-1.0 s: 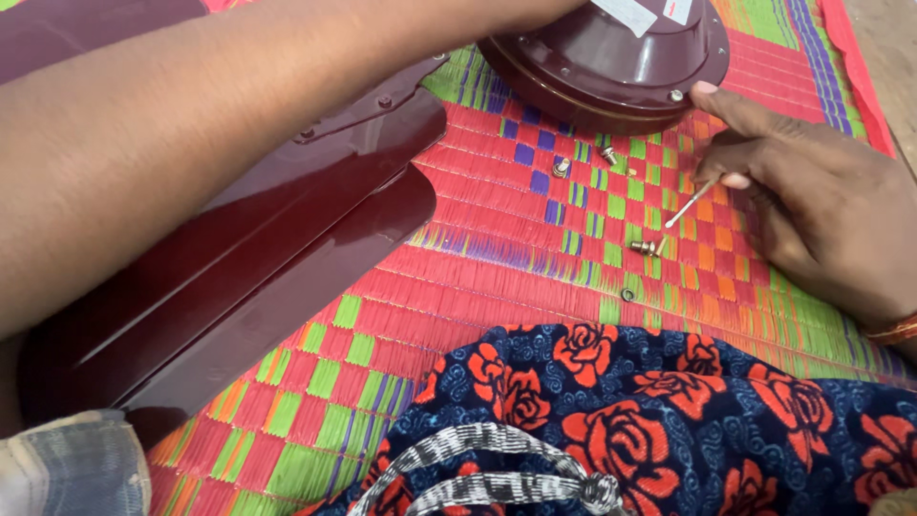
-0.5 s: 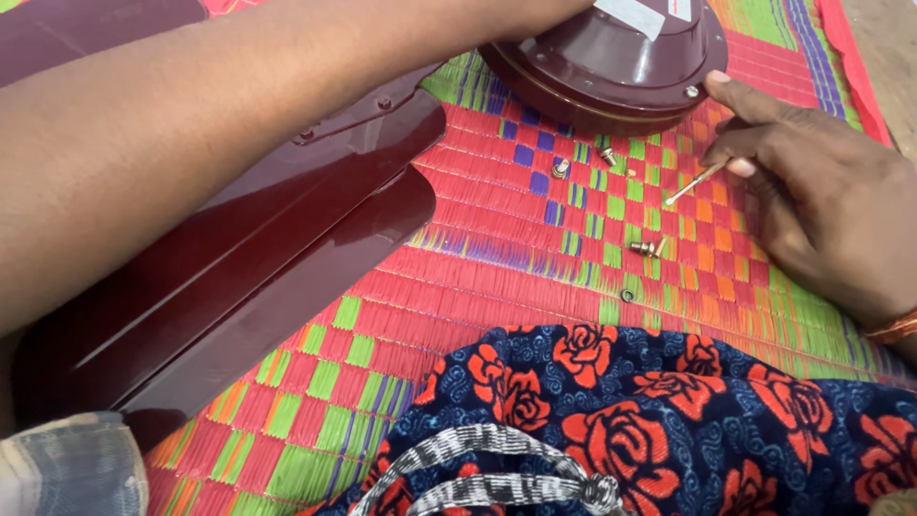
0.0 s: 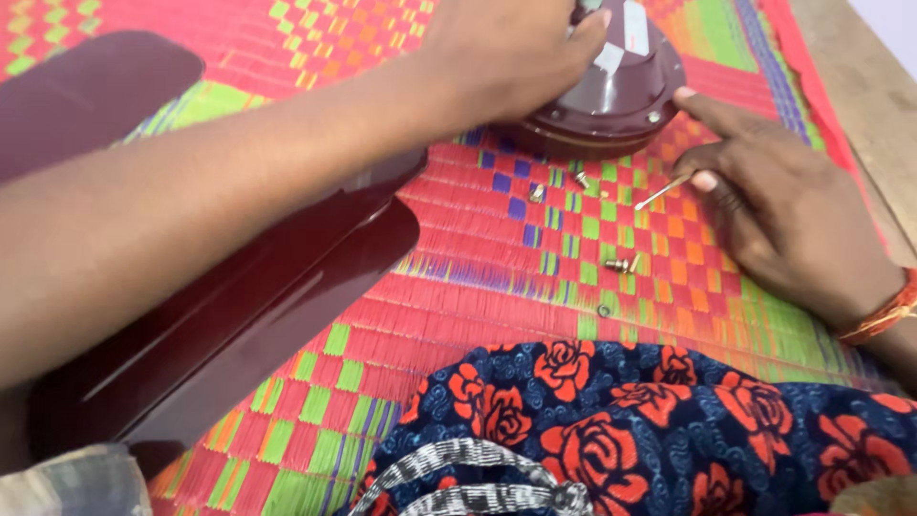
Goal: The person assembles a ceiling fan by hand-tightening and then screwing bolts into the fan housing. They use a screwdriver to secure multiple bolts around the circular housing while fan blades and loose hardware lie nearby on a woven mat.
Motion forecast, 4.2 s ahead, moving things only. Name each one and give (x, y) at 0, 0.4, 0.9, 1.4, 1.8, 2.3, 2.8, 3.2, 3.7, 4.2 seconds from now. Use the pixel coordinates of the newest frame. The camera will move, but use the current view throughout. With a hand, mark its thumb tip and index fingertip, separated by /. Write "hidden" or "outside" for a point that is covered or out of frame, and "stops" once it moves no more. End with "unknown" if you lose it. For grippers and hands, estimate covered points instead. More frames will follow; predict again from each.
maroon round fan motor housing: (580, 69) (592, 81) (647, 89) (681, 65) (700, 63) (714, 39) (713, 1) outside outside outside
small metal screwdriver: (669, 188) (672, 206) (787, 136) (799, 109) (798, 110) (844, 84) (806, 81) (789, 79) (803, 78) outside
left hand: (594, 18)/(571, 5) (592, 50)/outside (652, 57)/outside (660, 27)/outside (683, 18)/outside (746, 82)/outside (724, 51)/outside (720, 64)/outside (727, 40)/outside outside
right hand: (696, 187)/(690, 170) (705, 202)/(698, 187) (816, 113)/(782, 118) (815, 119)/(784, 126) (820, 117)/(787, 113) (874, 103)/(825, 103) (844, 106)/(806, 103) (822, 106)/(792, 99) (832, 105)/(794, 108) outside/(894, 41)

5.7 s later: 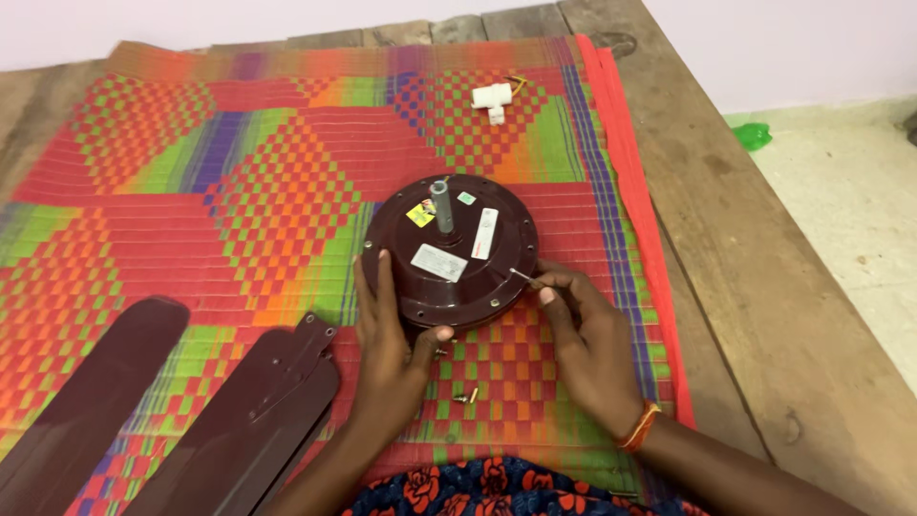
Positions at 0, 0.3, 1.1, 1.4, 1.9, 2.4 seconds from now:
maroon round fan motor housing: (449, 248) (461, 242) (466, 251) (468, 250) (460, 249) (459, 252)
left hand: (451, 320)/(379, 247) (462, 312)/(393, 238) (466, 324)/(398, 246) (468, 321)/(400, 243) (465, 321)/(390, 247) (458, 322)/(390, 254)
right hand: (546, 292)/(538, 281) (552, 281)/(548, 271) (552, 296)/(546, 282) (554, 293)/(546, 286) (552, 290)/(545, 286) (553, 307)/(543, 302)

